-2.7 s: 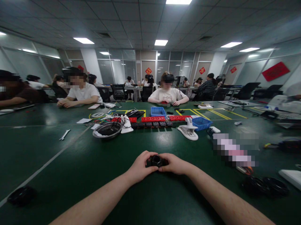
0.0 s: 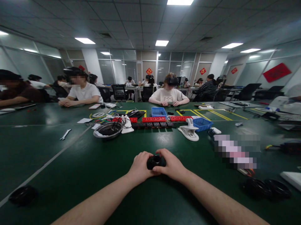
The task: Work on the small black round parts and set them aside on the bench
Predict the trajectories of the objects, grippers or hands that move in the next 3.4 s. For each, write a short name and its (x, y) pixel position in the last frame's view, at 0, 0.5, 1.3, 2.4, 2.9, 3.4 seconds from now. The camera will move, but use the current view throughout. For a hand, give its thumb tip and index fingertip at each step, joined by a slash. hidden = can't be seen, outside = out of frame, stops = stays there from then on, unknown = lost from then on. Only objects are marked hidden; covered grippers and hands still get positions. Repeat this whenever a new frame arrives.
black threaded round fitting: (152, 163) (152, 162) (147, 157) (207, 217) hidden hidden
small black ring nut: (158, 160) (162, 151) (163, 157) stops
left hand: (159, 172)/(154, 159) (159, 171)/(153, 162) (152, 164)/(147, 156) (171, 209)/(162, 194) (169, 192)/(161, 193) (169, 193)/(162, 192)
right hand: (154, 169)/(156, 155) (161, 157)/(159, 144) (161, 159)/(163, 145) outside/(207, 217) unknown

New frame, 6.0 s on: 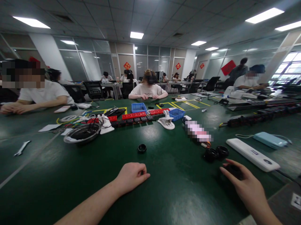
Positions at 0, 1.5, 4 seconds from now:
black threaded round fitting: (230, 171) (221, 166) (221, 166)
small black ring nut: (142, 149) (142, 149) (225, 163)
right hand: (221, 167)/(225, 160) (155, 162)/(155, 150) (220, 166)/(227, 157)

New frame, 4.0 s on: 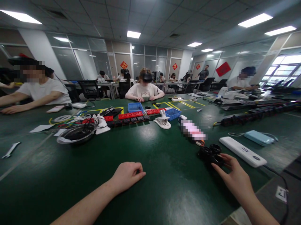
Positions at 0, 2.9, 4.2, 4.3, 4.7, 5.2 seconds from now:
right hand: (212, 163)/(220, 154) (127, 158)/(129, 161) (132, 168)/(126, 159) (132, 167)/(127, 159) (132, 168)/(128, 160) (133, 167)/(130, 160)

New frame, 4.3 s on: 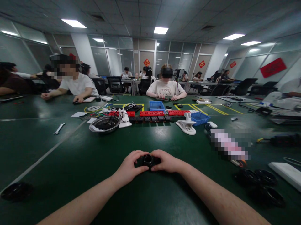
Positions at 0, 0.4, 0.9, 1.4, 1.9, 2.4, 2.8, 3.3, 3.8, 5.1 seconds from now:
left hand: (147, 167)/(149, 154) (147, 167)/(150, 154) (150, 167)/(152, 156) (153, 165)/(150, 156) (151, 163)/(150, 154) (151, 166)/(153, 155) (152, 165)/(152, 156) (152, 160)/(148, 154) (150, 163)/(151, 153) (151, 166)/(152, 156)
right hand: (152, 171)/(147, 161) (152, 171)/(148, 162) (153, 172)/(150, 162) (151, 170)/(155, 159) (150, 171)/(149, 155) (155, 170)/(152, 162) (152, 172)/(154, 161) (149, 162)/(153, 156) (154, 168)/(151, 160) (154, 172)/(151, 161)

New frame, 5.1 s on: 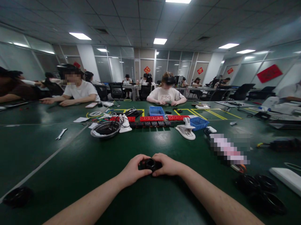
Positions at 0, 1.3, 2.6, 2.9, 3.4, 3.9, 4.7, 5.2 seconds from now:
right hand: (153, 177)/(151, 166) (147, 177)/(149, 160) (148, 170)/(153, 164) (150, 179)/(149, 163) (154, 176)/(150, 167) (153, 177)/(152, 167) (154, 176)/(150, 165) (153, 176)/(151, 168)

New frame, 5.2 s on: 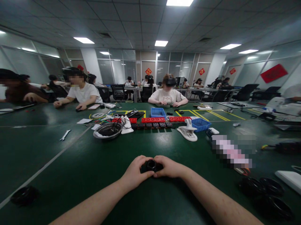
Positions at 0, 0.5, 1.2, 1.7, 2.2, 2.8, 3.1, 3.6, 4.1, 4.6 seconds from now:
right hand: (155, 178)/(153, 169) (155, 177)/(153, 168) (154, 179)/(151, 166) (154, 176)/(150, 167) (154, 176)/(152, 168) (149, 172)/(154, 165) (149, 179)/(150, 163) (155, 177)/(150, 169) (154, 181)/(155, 169) (148, 181)/(152, 165)

